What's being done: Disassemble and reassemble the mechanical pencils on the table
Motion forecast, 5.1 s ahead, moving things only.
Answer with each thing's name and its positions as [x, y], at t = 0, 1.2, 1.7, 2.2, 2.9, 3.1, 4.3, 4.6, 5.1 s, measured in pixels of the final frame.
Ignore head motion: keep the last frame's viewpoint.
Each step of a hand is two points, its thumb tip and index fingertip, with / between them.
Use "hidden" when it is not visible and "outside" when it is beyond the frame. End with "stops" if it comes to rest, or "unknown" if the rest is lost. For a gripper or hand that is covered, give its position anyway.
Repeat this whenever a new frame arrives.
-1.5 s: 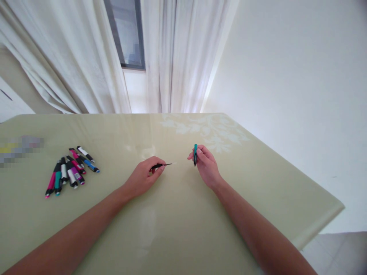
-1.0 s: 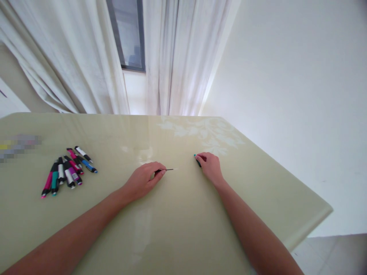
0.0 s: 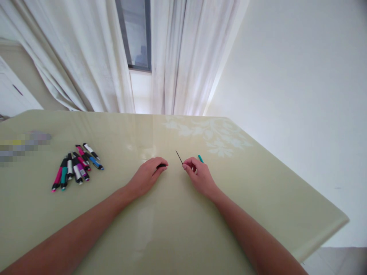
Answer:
black pen grip section: [162, 166] [161, 168] [162, 174] [150, 157] [164, 175] [165, 174] stops
thin dark pen refill: [180, 158] [177, 162] [175, 165] [170, 171] [165, 184] [165, 185] [170, 186] stops
left hand: [166, 166]/[167, 166] [169, 172]/[171, 171] [165, 171]/[168, 174] [155, 157]/[155, 152] [169, 176]/[169, 176] [168, 168]/[168, 170] [167, 169]/[170, 171] [167, 173]/[169, 173] [166, 174]/[169, 174]
right hand: [185, 165]/[184, 167] [181, 168]/[181, 170] [180, 171]/[181, 173] [178, 176]/[177, 178] [173, 185]/[173, 187] [174, 185]/[173, 186] [181, 187]/[179, 187] stops

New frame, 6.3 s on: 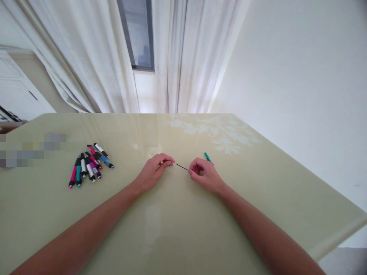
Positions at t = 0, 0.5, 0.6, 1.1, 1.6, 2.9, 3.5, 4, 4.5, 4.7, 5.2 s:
teal pen barrel: [208, 157] [208, 157] [208, 157] [208, 157] [208, 157] [190, 174] [188, 171] [184, 171] stops
black pen grip section: [165, 162] [167, 167] [167, 168] [164, 161] [174, 174] [175, 173] [172, 169] [173, 170] [172, 172] [169, 167] [169, 170]
left hand: [170, 160]/[174, 162] [176, 169]/[179, 171] [173, 165]/[178, 164] [170, 160]/[174, 159] [177, 174]/[182, 172] [178, 175]/[181, 173] [177, 171]/[179, 169] [177, 173]/[180, 171] [178, 175]/[180, 171] [176, 171]/[178, 168] [177, 173]/[177, 171]
right hand: [191, 172]/[192, 172] [188, 173]/[189, 174] [188, 172]/[189, 173] [188, 169]/[190, 170] [183, 173]/[184, 175] [182, 174]/[181, 167] [181, 173]/[181, 169] [184, 171]/[182, 175] stops

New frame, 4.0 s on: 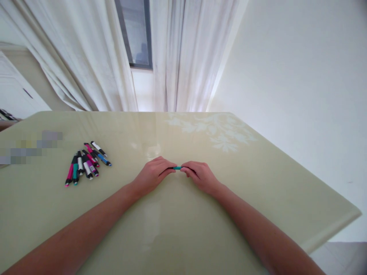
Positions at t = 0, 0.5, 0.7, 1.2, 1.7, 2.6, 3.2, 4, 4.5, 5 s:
teal pen barrel: [181, 168] [180, 170] [181, 168] [181, 170] [181, 169] [183, 165] [183, 164] [188, 162] [189, 162] [194, 158]
black pen grip section: [171, 168] [170, 170] [167, 165] [167, 168] [168, 167] [172, 161] [172, 160] [175, 161] [177, 164] [181, 161]
left hand: [175, 170]/[177, 168] [176, 173]/[178, 169] [174, 168]/[176, 165] [175, 171]/[175, 169] [175, 171]/[176, 165] [170, 160]/[171, 157] [169, 158]/[170, 158] [170, 160]/[171, 163] [173, 166]/[174, 163] [178, 165]/[179, 163]
right hand: [182, 169]/[180, 173] [181, 170]/[182, 176] [182, 168]/[182, 174] [182, 170]/[182, 174] [182, 169]/[181, 174] [184, 164]/[184, 170] [184, 163]/[184, 170] [189, 157]/[188, 169] [187, 157]/[188, 161] [192, 155]/[191, 154]

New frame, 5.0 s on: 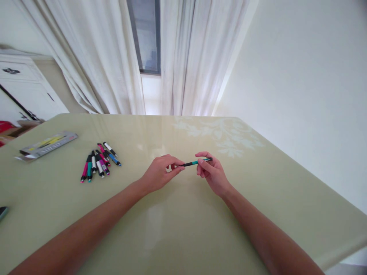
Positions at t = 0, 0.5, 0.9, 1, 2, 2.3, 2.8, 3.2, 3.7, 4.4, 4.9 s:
teal pen barrel: [200, 161] [205, 158] [222, 153] [224, 154] [227, 158] stops
black pen grip section: [186, 164] [192, 162] [223, 142] [220, 146] [219, 149] stops
blue pen barrel: [115, 160] [115, 160] [117, 162] [125, 162] [193, 162] [190, 163] [190, 162] [190, 163] [188, 163] stops
black pen grip section: [108, 152] [108, 152] [126, 155] [133, 156] [182, 163] [179, 164] [179, 163] [176, 164] [176, 165] stops
left hand: [184, 168]/[184, 166] [174, 157]/[174, 153] [110, 160]/[117, 157] unknown
right hand: [198, 159]/[196, 157] [205, 153]/[206, 155] [220, 151]/[224, 151] [222, 154]/[223, 152] [200, 156]/[198, 166] [196, 161]/[194, 167] [197, 159]/[196, 167] [197, 160]/[196, 168] [195, 162]/[194, 170] [194, 164]/[192, 169] [193, 164]/[191, 168]

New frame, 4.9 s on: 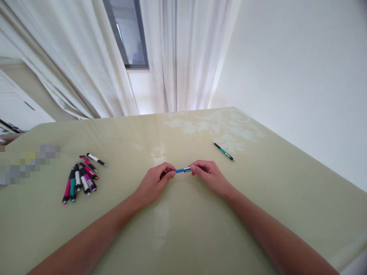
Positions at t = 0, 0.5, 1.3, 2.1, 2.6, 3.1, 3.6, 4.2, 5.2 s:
blue pen barrel: [183, 170] [183, 169] [185, 166] [184, 167] [185, 167] [184, 167] [185, 165] [190, 164] [187, 166]
left hand: [175, 172]/[174, 175] [173, 168]/[173, 177] [174, 169]/[174, 170] [171, 165]/[171, 176] [173, 167]/[172, 174] [171, 165]/[171, 174] [173, 168]/[175, 164] [171, 166]/[174, 163] [174, 170]/[174, 162]
right hand: [190, 167]/[188, 171] [191, 166]/[186, 165] [192, 164]/[188, 164] [192, 164]/[187, 163] [192, 164]/[187, 163] [192, 164]/[187, 163] [193, 163]/[189, 161] [198, 159]/[194, 161] [195, 160]/[191, 162]

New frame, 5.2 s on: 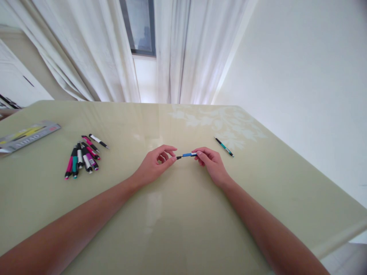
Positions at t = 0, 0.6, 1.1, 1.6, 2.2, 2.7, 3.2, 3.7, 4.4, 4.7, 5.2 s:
blue pen barrel: [190, 154] [197, 152] [202, 147] [206, 149] stops
black pen grip section: [177, 157] [173, 157] [168, 157] [169, 161] [164, 155] [174, 165] [173, 159] [173, 161] [195, 152] stops
thin dark pen refill: hidden [181, 156] [177, 156] [181, 161] [188, 154] [182, 158] [182, 158] [182, 158] [182, 158] [183, 164] [171, 154]
left hand: [175, 158]/[176, 151] [171, 154]/[178, 156] [175, 157]/[175, 157] [180, 162]/[177, 163] [173, 153]/[173, 154] [180, 167]/[182, 168] [178, 160]/[180, 160] [179, 162]/[182, 160] [169, 155]/[178, 152] [181, 166]/[187, 160] [175, 154]/[174, 152]
right hand: [197, 151]/[192, 153] [203, 149]/[199, 150] [205, 150]/[207, 150] [188, 161]/[189, 160] [199, 156]/[200, 161] [182, 169]/[178, 171] [189, 160]/[187, 163] [184, 162]/[184, 160] [200, 154]/[200, 155] [190, 158]/[190, 159] [191, 158]/[191, 159]

